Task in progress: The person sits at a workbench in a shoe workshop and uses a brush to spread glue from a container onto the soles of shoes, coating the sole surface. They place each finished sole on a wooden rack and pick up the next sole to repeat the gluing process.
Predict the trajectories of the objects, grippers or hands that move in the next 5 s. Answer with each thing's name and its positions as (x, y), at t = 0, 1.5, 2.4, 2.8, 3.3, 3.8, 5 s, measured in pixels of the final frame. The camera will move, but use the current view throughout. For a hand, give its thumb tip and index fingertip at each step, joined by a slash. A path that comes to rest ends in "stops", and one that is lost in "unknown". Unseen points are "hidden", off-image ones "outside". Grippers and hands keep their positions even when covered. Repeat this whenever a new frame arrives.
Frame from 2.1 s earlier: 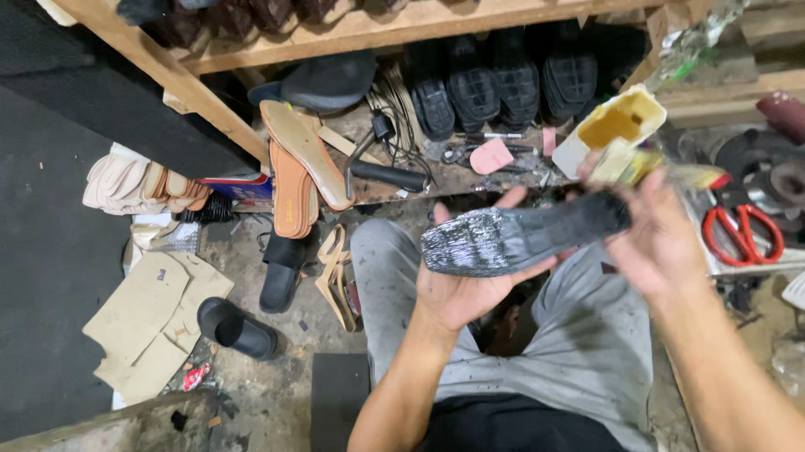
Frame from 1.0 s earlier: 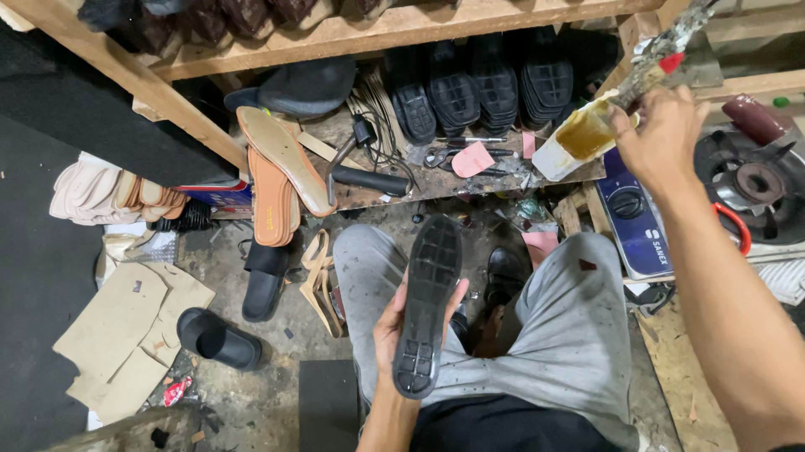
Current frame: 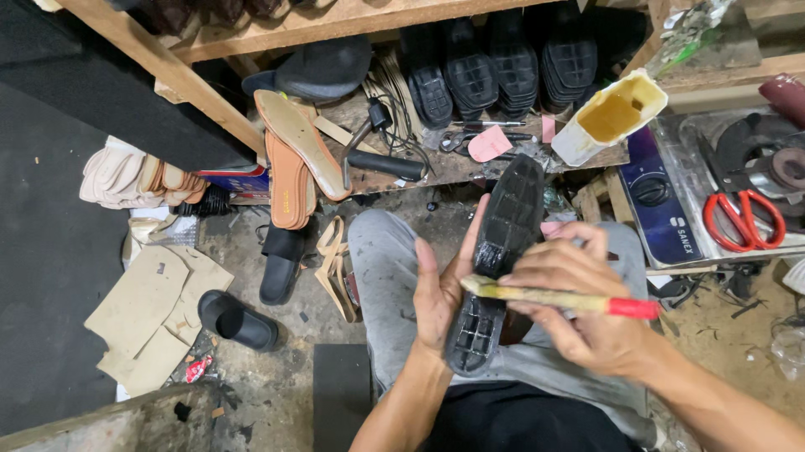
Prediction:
glue brush with red-tipped handle: (560, 299) (570, 347) (517, 384) (556, 329) (514, 341) (520, 323) (523, 303)
black rubber shoe sole: (496, 264) (496, 255) (502, 230) (505, 224) (503, 198) (496, 171) (505, 174)
left hand: (412, 242)/(493, 204) (407, 210)/(507, 201) (415, 211)/(499, 185) (414, 201)/(508, 186) (408, 186)/(499, 162) (404, 189)/(480, 150) (406, 193)/(494, 158)
right hand: (526, 293)/(517, 273) (541, 332)/(512, 312) (520, 344)/(493, 322) (520, 286)/(504, 265) (520, 315)/(508, 295) (508, 333)/(491, 311) (503, 272)/(499, 256)

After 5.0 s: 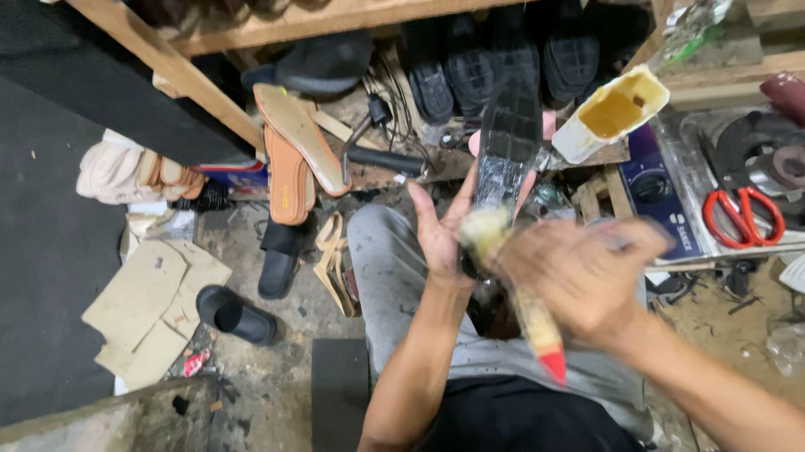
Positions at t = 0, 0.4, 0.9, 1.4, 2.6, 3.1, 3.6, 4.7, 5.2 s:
glue brush with red-tipped handle: (522, 299) (506, 288) (532, 262) (530, 348) (562, 371) (661, 300) (657, 305) (660, 313) (654, 310)
black rubber shoe sole: (506, 169) (505, 175) (510, 179) (485, 174) (456, 172) outside hidden outside outside
black rubber shoe sole: (429, 80) (429, 80) (429, 80) (429, 80) (429, 80) (429, 80) (429, 80) (408, 79) (392, 85)
left hand: (406, 188)/(494, 154) (405, 195)/(497, 157) (407, 197)/(501, 157) (390, 188)/(475, 148) (373, 161)/(452, 134) outside unknown
right hand: (502, 267)/(499, 252) (524, 277)/(496, 251) (525, 257)/(512, 234) (517, 321)/(506, 301) (524, 347)/(519, 327) (611, 297)/(621, 283) (612, 301)/(621, 289) stops

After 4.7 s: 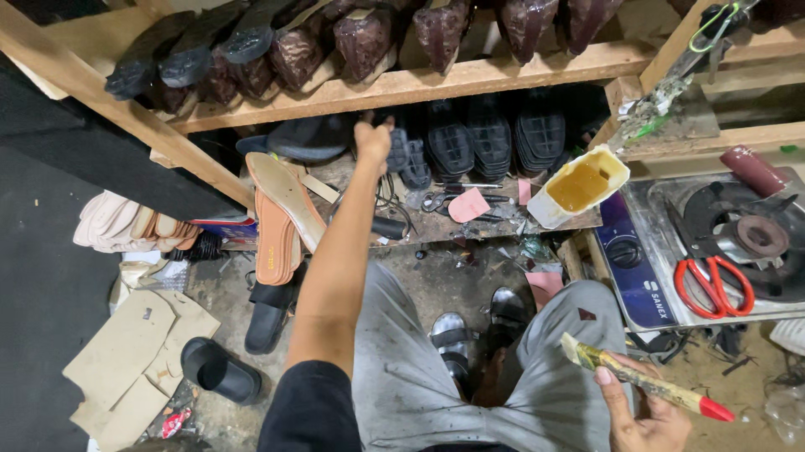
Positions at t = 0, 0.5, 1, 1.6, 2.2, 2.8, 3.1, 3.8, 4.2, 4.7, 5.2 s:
glue brush with red-tipped handle: (645, 380) (639, 377) (650, 397) (637, 382) (630, 374) (623, 371) (622, 368) (716, 268) (591, 166) (611, 167) (559, 305)
black rubber shoe sole: hidden hidden hidden hidden (420, 165) (426, 155) (462, 159) (430, 239) (413, 355) (404, 344) (486, 298)
black rubber shoe sole: (395, 144) (379, 150) (360, 158) stops
left hand: (395, 114)/(376, 104) (364, 138)/(350, 129) (414, 134)/(384, 113) (417, 129)/(400, 108) (421, 136)/(399, 119) (422, 125)/(420, 108) (468, 147)/(461, 123) (420, 229)/(433, 210) (389, 332)/(415, 307) (374, 334)/(392, 289) (459, 277)/(479, 241)
right hand: (601, 373)/(613, 358) (596, 370)/(608, 354) (607, 386)/(617, 371) (596, 374)/(608, 361) (588, 370)/(599, 353) (585, 370)/(593, 353) (582, 366)/(590, 348) (663, 265)/(662, 262) (586, 188)/(602, 174) (607, 183)/(626, 180) (519, 327)/(517, 305)

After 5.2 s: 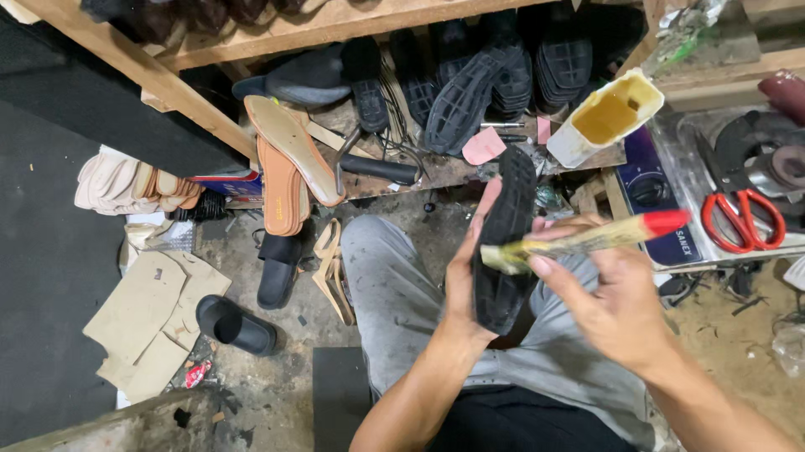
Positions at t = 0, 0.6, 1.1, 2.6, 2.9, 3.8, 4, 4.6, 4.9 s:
glue brush with red-tipped handle: (585, 240) (546, 342) (565, 304) (587, 232) (697, 96) (605, 195) (611, 200) (533, 348) (542, 381)
black rubber shoe sole: (503, 241) (506, 228) (511, 226) (430, 225) (419, 272) (491, 292) (498, 293) (486, 279) (478, 275)
left hand: (476, 220)/(496, 183) (475, 214)/(498, 177) (472, 206)/(498, 169) (387, 226)/(413, 169) (398, 247)/(423, 207) (468, 279)/(483, 219) (473, 282)/(494, 219) (406, 250)/(495, 228) (393, 245)/(489, 228)
right hand: (542, 265)/(540, 243) (531, 311)/(510, 289) (540, 292)/(525, 273) (597, 239)/(569, 224) (643, 120)/(649, 115) (572, 218)/(569, 202) (556, 221)/(555, 204) (533, 307)/(512, 289) (532, 330)/(519, 314)

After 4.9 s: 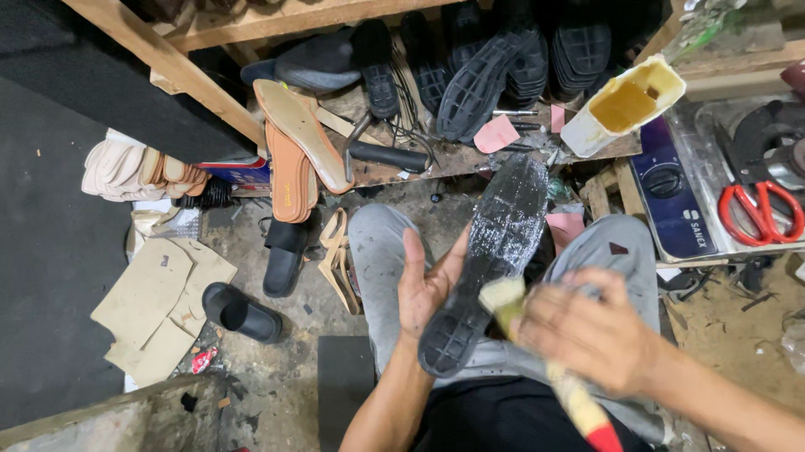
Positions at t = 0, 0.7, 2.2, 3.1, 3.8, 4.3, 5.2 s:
glue brush with red-tipped handle: (553, 370) (532, 354) (628, 204) (537, 360) (564, 324) (529, 392) (591, 264)
black rubber shoe sole: (488, 264) (501, 260) (496, 236) (507, 221) (520, 221) (509, 215) (511, 184)
left hand: (403, 232)/(501, 217) (413, 230)/(513, 209) (429, 233)/(498, 199) (426, 224)/(505, 195) (428, 206)/(532, 194) (427, 205)/(511, 176) (409, 191)/(508, 158)
right hand: (544, 319)/(531, 303) (533, 298)/(516, 279) (579, 227)/(581, 209) (527, 311)/(513, 296) (549, 293)/(529, 276) (512, 358)/(496, 340) (545, 267)/(545, 236)

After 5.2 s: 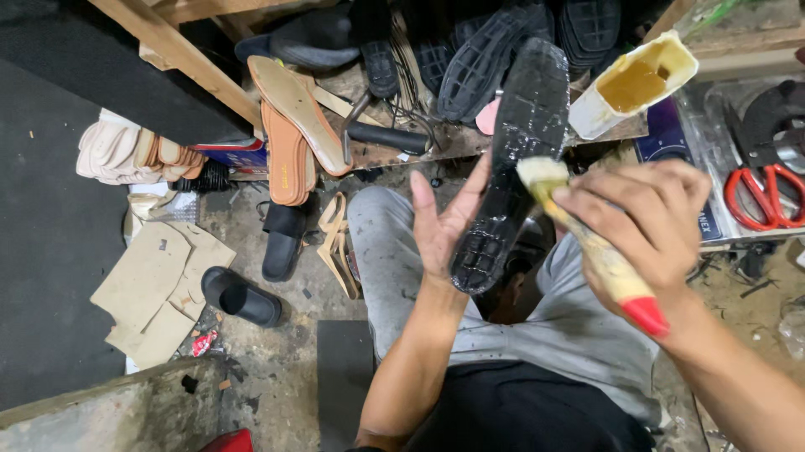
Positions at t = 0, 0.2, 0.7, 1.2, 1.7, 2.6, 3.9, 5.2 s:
glue brush with red-tipped handle: (594, 247) (499, 359) (559, 332) (487, 389) (683, 273) (683, 292) (651, 68) (571, 273)
black rubber shoe sole: (513, 166) (500, 164) (492, 172) (490, 178) (444, 168) hidden hidden hidden
black rubber shoe sole: (475, 65) (475, 65) (475, 65) (475, 65) (475, 65) (475, 65) (450, 252) (519, 204)
left hand: (408, 172)/(511, 139) (404, 174)/(496, 134) (399, 175)/(486, 137) (406, 176)/(492, 137) (381, 133)/(436, 111) unknown
right hand: (546, 251)/(548, 219) (500, 316)/(489, 302) (521, 337)/(504, 314) (488, 372)/(471, 351) (632, 271)/(642, 257) (631, 285)/(642, 271) (635, 91)/(652, 81) (534, 269)/(523, 246)

